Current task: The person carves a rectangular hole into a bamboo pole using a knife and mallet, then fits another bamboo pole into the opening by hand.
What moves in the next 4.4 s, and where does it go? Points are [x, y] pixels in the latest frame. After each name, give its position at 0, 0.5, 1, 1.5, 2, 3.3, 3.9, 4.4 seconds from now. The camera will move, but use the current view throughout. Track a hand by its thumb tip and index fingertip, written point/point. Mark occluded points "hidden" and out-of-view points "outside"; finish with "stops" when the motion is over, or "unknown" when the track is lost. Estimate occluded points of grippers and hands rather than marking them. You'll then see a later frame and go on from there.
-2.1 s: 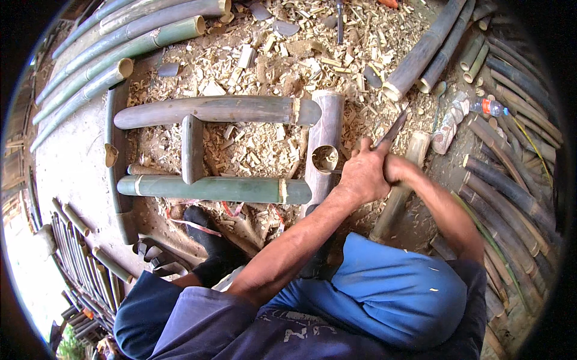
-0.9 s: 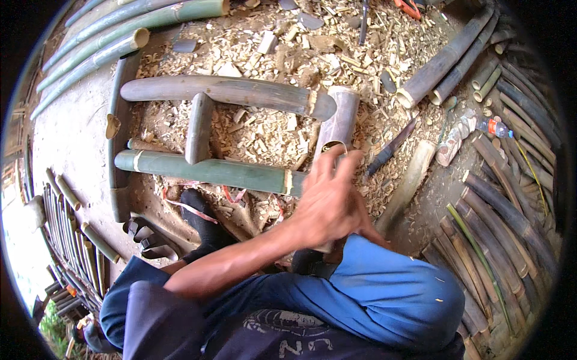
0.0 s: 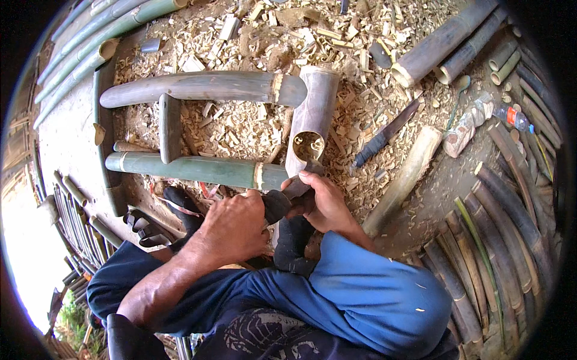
curved carving knife with black-wrapped handle: [282, 200] [314, 202] [262, 169] [301, 175] [338, 182] hidden hidden hidden
left hand: [257, 229]/[245, 211] [319, 238]/[296, 223] [246, 195]/[232, 183] [303, 176]/[298, 169] [339, 243]/[366, 231] [363, 200]/[386, 143] [353, 204]/[378, 147] [352, 204]/[370, 160]
right hand: [305, 173]/[289, 178] [317, 173]/[310, 190] [276, 148]/[273, 154] [319, 144]/[298, 137] [334, 196]/[330, 183] [344, 191]/[342, 166] [343, 188]/[342, 163] [338, 189]/[339, 165]

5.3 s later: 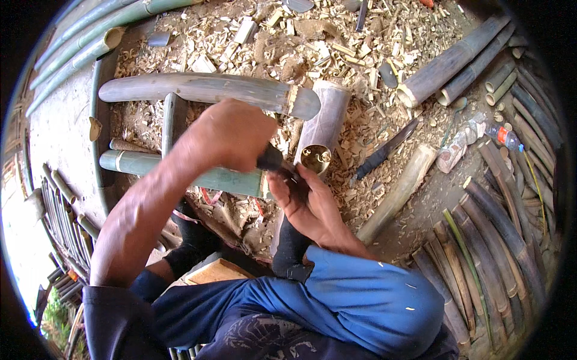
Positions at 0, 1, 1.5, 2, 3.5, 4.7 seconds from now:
curved carving knife with black-wrapped handle: [273, 161] [267, 180] [304, 209] [340, 165] [321, 181] [354, 210]
left hand: [240, 158]/[246, 146] [246, 188]/[243, 174] [273, 229]/[268, 218] [363, 187]/[407, 168] [355, 222]/[383, 177] [348, 267]/[350, 248]
right hand: [303, 165]/[283, 165] [294, 161]/[282, 161] [298, 185]/[283, 184] [359, 170]/[368, 159] [338, 203]/[339, 194] [325, 210]/[340, 198]

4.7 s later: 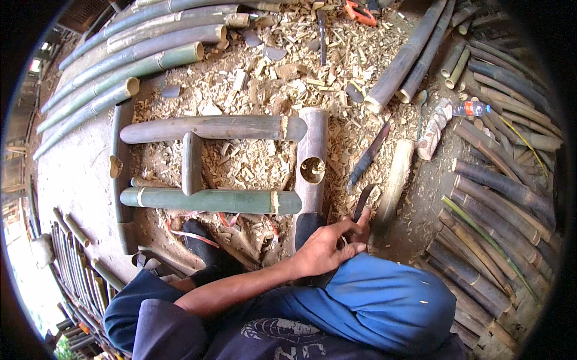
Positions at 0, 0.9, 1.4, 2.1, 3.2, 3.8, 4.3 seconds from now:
slender metal chisel: [322, 38] [322, 38] [326, 36] [323, 84] [349, 193] [342, 198] [359, 152]
pale wooden club mallet: [392, 193] [392, 193] [392, 193] [389, 196] [425, 234] [381, 204] [415, 222]
left hand: [361, 248]/[358, 234] [460, 217]/[461, 192] [329, 67]/[320, 60] [324, 72]/[329, 82] [357, 202]/[352, 191] [350, 205]/[356, 193] [382, 160]/[361, 157]
right hand: [332, 225]/[343, 212] [371, 229]/[382, 222] [374, 248]/[374, 252] [367, 233]/[388, 228] [388, 252]/[403, 243] [350, 248]/[376, 224] [390, 240]/[406, 221]

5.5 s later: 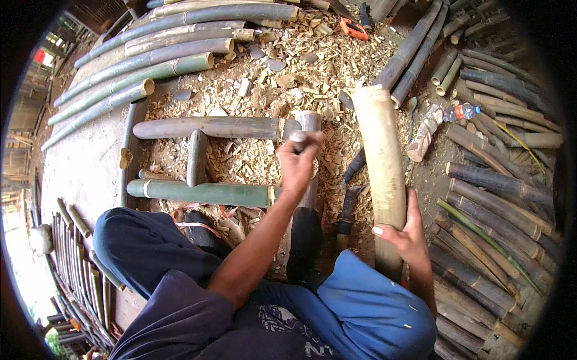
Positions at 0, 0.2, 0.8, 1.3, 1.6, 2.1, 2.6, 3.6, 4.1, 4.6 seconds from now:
slender metal chisel: [298, 144] [273, 144] [283, 150] [285, 156] [287, 159] [290, 165] [289, 162] [286, 152] [284, 146] [309, 146]
pale wooden club mallet: [386, 175] [387, 166] [258, 100] [289, 152] [272, 125] [298, 129] [279, 122] [297, 149] [291, 114] [280, 134]
left hand: [318, 138]/[318, 139] [267, 118]/[271, 119] [280, 140]/[281, 141] [301, 145]/[298, 134] [314, 147]/[308, 136] [304, 158]/[310, 161] [289, 151]/[294, 159] [307, 147]/[304, 137] [280, 128]/[281, 125] [307, 142]/[307, 136]
right hand: [379, 228]/[395, 184] [392, 212]/[392, 163] [308, 161]/[283, 78] [324, 170]/[276, 127] [326, 178]/[288, 111] [346, 175]/[317, 108] [330, 174]/[295, 101] [350, 184]/[305, 124] [341, 166]/[312, 97] [334, 173]/[297, 113]

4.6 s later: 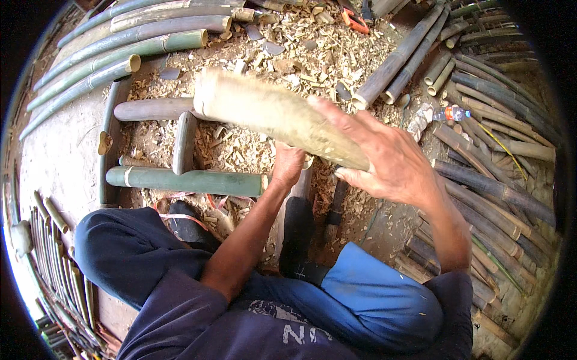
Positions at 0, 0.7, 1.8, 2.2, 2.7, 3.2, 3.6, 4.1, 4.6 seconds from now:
slender metal chisel: [304, 134] [333, 137] [366, 163] [377, 172] stops
pale wooden club mallet: [293, 121] [388, 195] [382, 210] stops
long dark mottled bamboo pole: [400, 54] [400, 54] [400, 54] [433, 45] [441, 72] [428, 85] [441, 88] [525, 117] [544, 130]
left hand: [310, 131]/[307, 124] [370, 154]/[363, 149] [477, 295]/[516, 230] [306, 146]/[308, 144] [329, 154]/[322, 163] [305, 224]/[291, 200] [280, 237]/[262, 204] [318, 170]/[303, 117] [538, 197]/[536, 88]
right hand: [347, 168]/[321, 103] [373, 210]/[396, 197] [370, 136]/[375, 133] [353, 88]/[373, 99] [354, 119]/[348, 113] [384, 85]/[368, 95] [367, 105]/[363, 105] [460, 115]/[466, 95] [418, 154]/[450, 111]

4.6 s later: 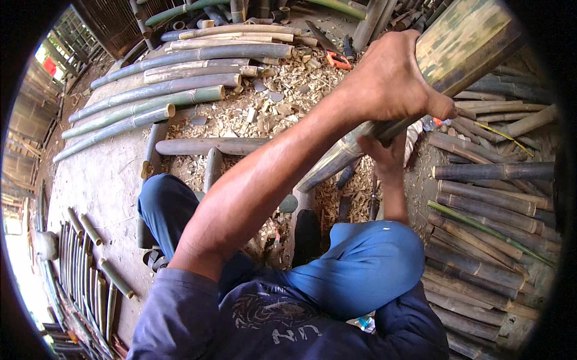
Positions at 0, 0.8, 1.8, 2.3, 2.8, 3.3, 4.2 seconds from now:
long dark mottled bamboo pole: [442, 63] [432, 57] [447, 63] [435, 122] [399, 127] [465, 166] [437, 71]
left hand: [453, 109]/[423, 39] [364, 161]/[362, 120] [371, 159]/[364, 115] [376, 168]/[371, 124] [385, 188]/[384, 134] [352, 189]/[353, 132] [307, 211]/[296, 182]

